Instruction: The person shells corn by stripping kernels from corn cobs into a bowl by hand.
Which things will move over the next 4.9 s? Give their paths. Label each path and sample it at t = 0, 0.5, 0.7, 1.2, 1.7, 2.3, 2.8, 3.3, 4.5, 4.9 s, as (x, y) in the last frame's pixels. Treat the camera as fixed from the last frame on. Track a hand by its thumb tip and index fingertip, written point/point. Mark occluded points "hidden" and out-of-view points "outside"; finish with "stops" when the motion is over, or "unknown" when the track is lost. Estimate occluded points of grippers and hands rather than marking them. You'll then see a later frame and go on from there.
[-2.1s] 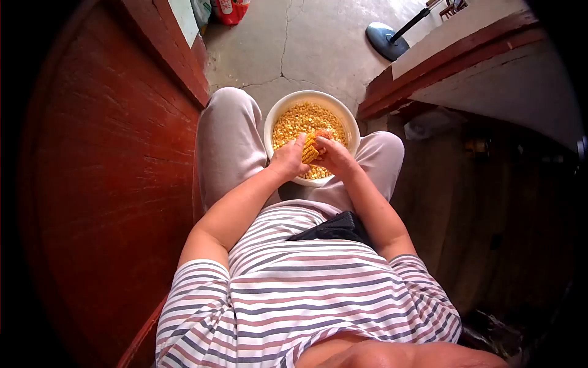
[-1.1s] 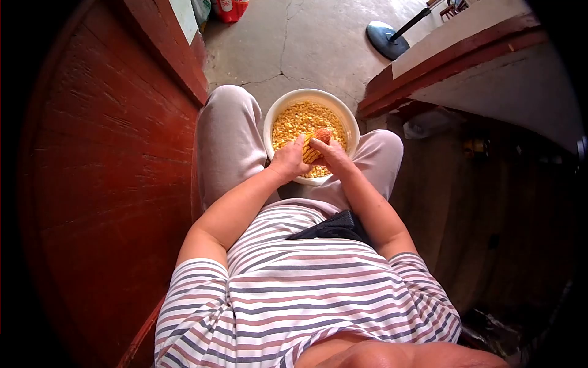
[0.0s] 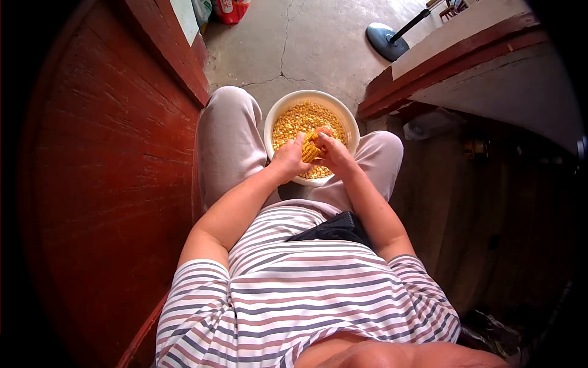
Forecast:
left hand: (309, 166)/(300, 133) (310, 165)/(301, 132) (308, 166)/(303, 132) (311, 165)/(301, 135) (309, 166)/(302, 134) (312, 168)/(303, 137) (317, 162)/(300, 131) (313, 158)/(303, 132) (301, 134)/(298, 133) (291, 127)/(294, 130)
right hand: (321, 135)/(314, 136) (319, 136)/(313, 135) (316, 140)/(311, 137) (318, 139)/(313, 136) (314, 139)/(310, 137) (319, 134)/(314, 136) (326, 137)/(318, 138) (323, 140)/(314, 140) (314, 163)/(305, 159) (327, 147)/(318, 149)

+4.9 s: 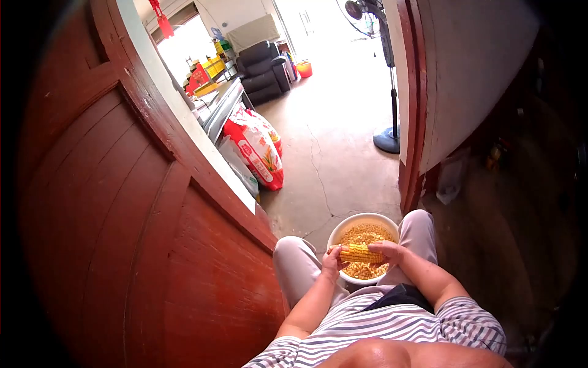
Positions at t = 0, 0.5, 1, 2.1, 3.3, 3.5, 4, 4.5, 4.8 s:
left hand: (339, 246)/(343, 247) (336, 249)/(343, 250) (360, 256)/(356, 266) (356, 253)/(358, 263) (355, 245)/(347, 243) (353, 210)/(357, 210) (394, 231)/(481, 212) (354, 213)/(464, 208) (310, 245)/(444, 225)
right hand: (368, 248)/(365, 253) (378, 229)/(375, 237) (376, 231)/(376, 242) (375, 233)/(377, 245) (379, 229)/(378, 242) stops

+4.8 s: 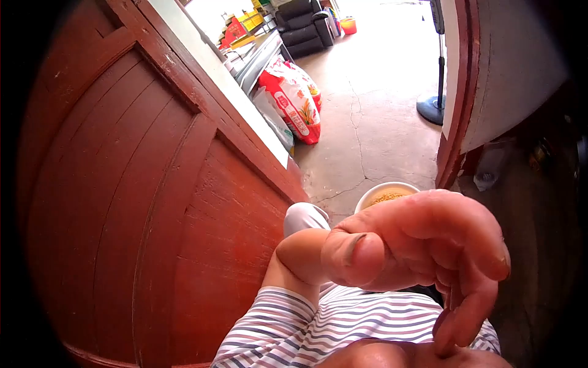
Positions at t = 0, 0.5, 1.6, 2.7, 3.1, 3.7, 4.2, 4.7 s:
left hand: (299, 256)/(494, 272) (366, 257)/(497, 249) (388, 196)/(389, 174) (363, 224)/(367, 222) stops

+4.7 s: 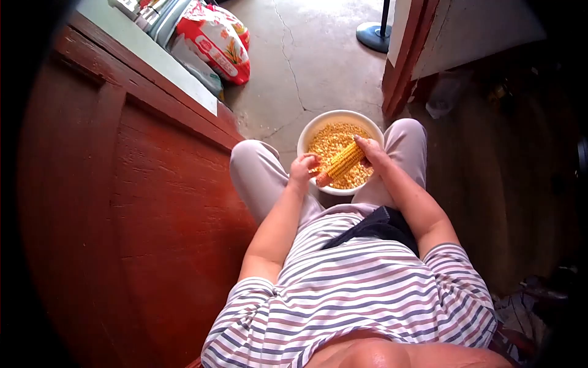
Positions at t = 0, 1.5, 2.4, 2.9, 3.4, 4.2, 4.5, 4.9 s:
left hand: (312, 158)/(316, 156) (314, 167)/(319, 160) (311, 162)/(316, 157) (309, 162)/(314, 157) (309, 161)/(313, 157) (307, 160)/(311, 155) (308, 160)/(311, 155) (325, 157)/(327, 158)

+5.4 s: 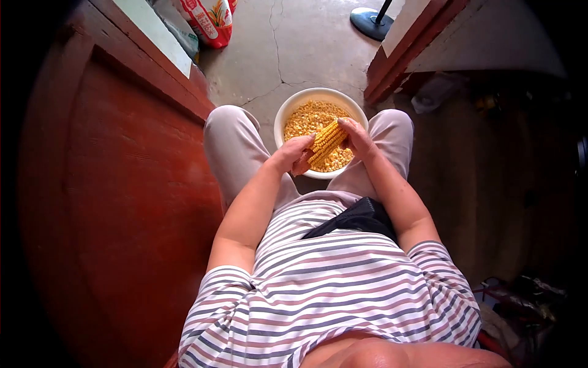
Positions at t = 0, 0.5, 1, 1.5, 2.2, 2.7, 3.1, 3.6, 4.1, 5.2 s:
partly shelled yellow corn cob: (324, 144) (328, 142) (332, 142) (336, 140) stops
left hand: (313, 134)/(319, 146) (323, 142)/(326, 145) (317, 131)/(323, 142) (321, 132)/(326, 140) (326, 139)/(323, 142) (327, 133)/(324, 144) (326, 134)/(326, 146) (322, 132)/(326, 145) (328, 139)/(325, 146) (325, 135)/(326, 146)
right hand: (340, 119)/(336, 124) (344, 118)/(340, 131) (349, 117)/(345, 130) (353, 116)/(349, 129) stops

